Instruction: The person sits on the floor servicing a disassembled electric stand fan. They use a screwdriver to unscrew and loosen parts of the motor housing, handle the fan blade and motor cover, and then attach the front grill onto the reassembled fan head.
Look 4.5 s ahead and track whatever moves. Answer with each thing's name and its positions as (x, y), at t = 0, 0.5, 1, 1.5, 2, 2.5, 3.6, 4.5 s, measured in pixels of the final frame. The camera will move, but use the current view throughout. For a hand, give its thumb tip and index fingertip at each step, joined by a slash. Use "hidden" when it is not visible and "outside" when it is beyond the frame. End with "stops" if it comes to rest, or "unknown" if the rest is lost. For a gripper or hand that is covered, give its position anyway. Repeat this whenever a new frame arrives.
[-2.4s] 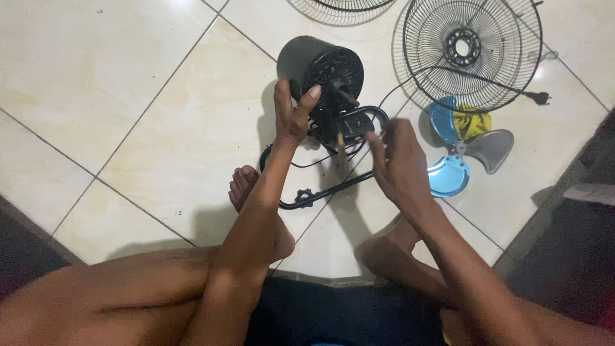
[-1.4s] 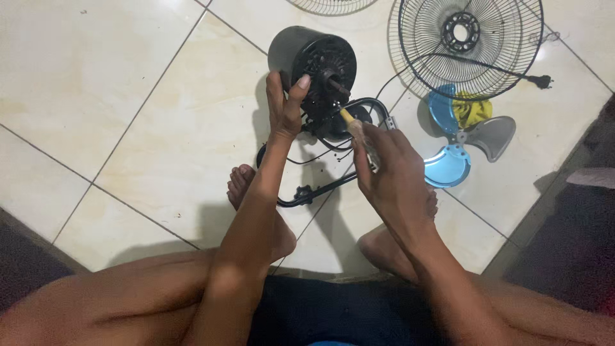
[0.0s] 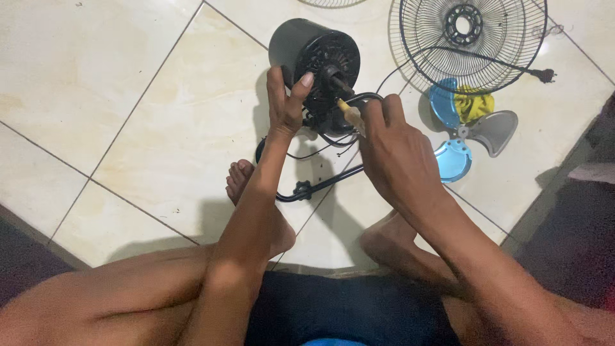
black fan motor on tubular stand: (316, 66) (315, 66) (318, 66) (324, 63) (328, 60) stops
yellow and clear handled screwdriver: (350, 113) (349, 112) (354, 110) (358, 108) (363, 110) stops
left hand: (308, 77)/(294, 72) (308, 79)/(296, 69) (311, 82)/(298, 74) (322, 78)/(304, 68) (330, 77)/(311, 68) (325, 76)/(307, 61) (336, 79)/(316, 60) (334, 83)/(314, 66)
right hand: (362, 136)/(371, 118) (350, 130)/(365, 127) (364, 123)/(376, 124) (378, 126)/(368, 95) (374, 127)/(373, 106) (372, 118)/(369, 110) (375, 115)/(384, 113) (366, 118)/(380, 124)

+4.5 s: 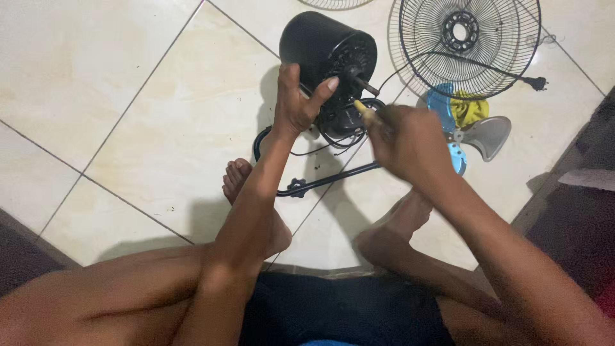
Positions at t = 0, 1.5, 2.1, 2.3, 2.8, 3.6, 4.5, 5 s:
black fan motor on tubular stand: (329, 60) (332, 69) (336, 80) (338, 85) (334, 84) (332, 107) (292, 95) (297, 109)
yellow and clear handled screwdriver: (366, 112) (382, 91) (372, 73) (377, 81) (375, 77) (370, 105) (403, 108) (332, 81)
left hand: (334, 84)/(314, 67) (326, 28)/(294, 52) (338, 81)/(318, 77) (342, 95)/(317, 87) (350, 71)/(312, 80) (340, 110)/(311, 100) (288, 94)/(253, 84) (295, 114)/(263, 100)
right hand: (365, 120)/(378, 126) (340, 28)/(337, 65) (352, 73)/(349, 57) (355, 92)/(354, 65) (353, 91)/(352, 67) (343, 122)/(348, 84) (390, 114)/(390, 110) (332, 91)/(327, 80)

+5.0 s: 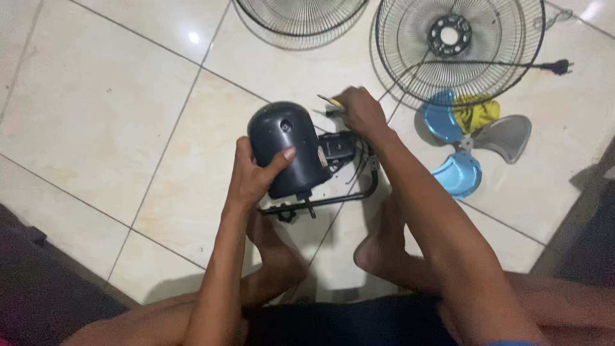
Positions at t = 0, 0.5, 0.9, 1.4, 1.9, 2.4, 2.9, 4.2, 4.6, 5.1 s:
black fan motor on tubular stand: (288, 149) (292, 147) (266, 149) (266, 149) (266, 149) (266, 149) (266, 149) (266, 149) (266, 149) (276, 149)
yellow and clear handled screwdriver: (335, 103) (380, 103) (416, 125) (387, 142) (380, 153) (403, 116) (380, 126) (372, 115) (357, 114) (344, 112)
small black plastic knob: (332, 113) (359, 110) (356, 144) (343, 141) (314, 136) (331, 138) (329, 138) (333, 132) (317, 124) (312, 126)
left hand: (291, 151)/(265, 140) (306, 137)/(264, 133) (361, 159)/(357, 151) (341, 155)/(322, 173) (318, 149)/(313, 149) (330, 152)/(320, 162) (332, 150)/(323, 158) (337, 144)/(341, 132) (326, 134)/(327, 96) (284, 131)/(273, 108)
right hand: (337, 113)/(331, 103) (364, 117)/(363, 99) (373, 142)/(384, 120) (384, 156)/(385, 143) (373, 166)/(373, 154) (375, 125)/(372, 123) (339, 141)/(337, 137) (341, 133)/(344, 129) (326, 133)/(330, 119) (320, 124)/(320, 128)

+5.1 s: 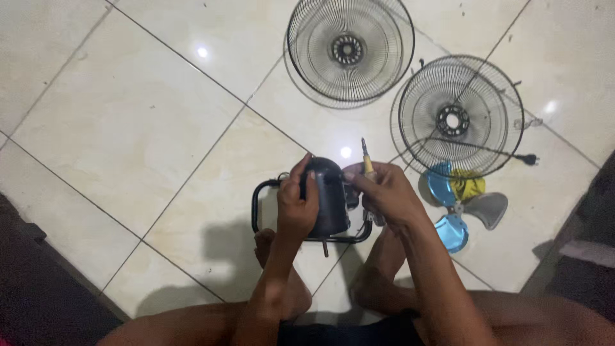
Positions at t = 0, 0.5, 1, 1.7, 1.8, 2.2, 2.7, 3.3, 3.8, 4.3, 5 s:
black fan motor on tubular stand: (325, 197) (320, 199) (312, 204) (317, 199) (317, 199) (317, 197) (319, 197) stops
yellow and clear handled screwdriver: (369, 168) (348, 166) (340, 164) (343, 164) (345, 160) (354, 184) (338, 177) (332, 177) (334, 175) (335, 174) (338, 172)
small black plastic knob: (343, 177) (327, 180) (322, 182) (321, 182) (320, 183) (322, 181) (322, 180) (327, 178) stops
left hand: (313, 174)/(308, 153) (305, 181)/(308, 168) (316, 208)/(288, 194) (322, 195)/(319, 178) (318, 193)/(322, 184) (318, 193)/(324, 185) (332, 186)/(323, 187) (337, 183)/(332, 185) (337, 182)/(332, 183) (338, 179)/(339, 172) (340, 180)/(338, 176)
right hand: (347, 175)/(345, 177) (332, 178)/(330, 183) (328, 178)/(326, 181) (329, 182)/(338, 172) (343, 182)/(349, 155) (377, 212)/(365, 186) (359, 191)/(345, 176) (367, 200)/(340, 182) (343, 185)/(352, 167) (346, 186)/(362, 166) (346, 182)/(376, 164)

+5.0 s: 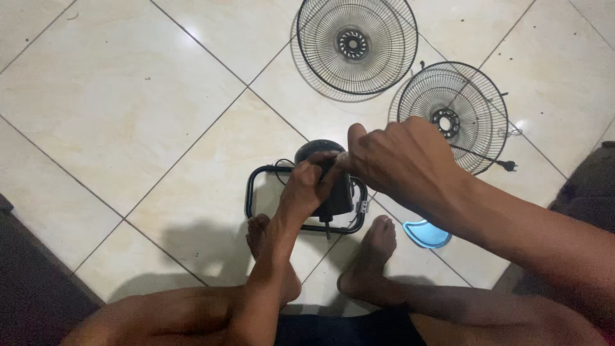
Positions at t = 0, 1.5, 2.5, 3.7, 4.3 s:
right hand: (350, 169)/(380, 154) (349, 169)/(366, 165) (354, 170)/(358, 158) (350, 160)/(330, 145) (354, 165)/(362, 157)

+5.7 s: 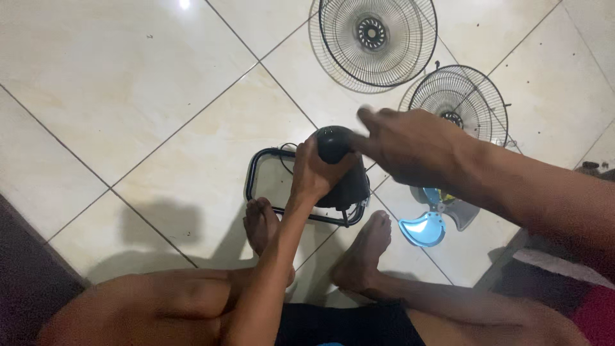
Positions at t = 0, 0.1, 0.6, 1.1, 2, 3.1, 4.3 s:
black fan motor on tubular stand: (339, 168) (339, 167) (341, 167) (338, 164) (330, 166) stops
yellow and clear handled screwdriver: hidden hidden (361, 146) (364, 144) (342, 135) (354, 129) (344, 146)
left hand: (357, 154)/(342, 141) (357, 154)/(344, 143) (361, 155)/(342, 145) (359, 151)/(342, 138) (340, 166)/(315, 147) (341, 161)/(305, 142) (338, 163)/(317, 147)
right hand: (378, 154)/(358, 131) (386, 152)/(371, 136) (385, 146)/(382, 144) (361, 144)/(392, 149) (344, 153)/(348, 139) (337, 146)/(337, 141) (336, 161)/(347, 139)

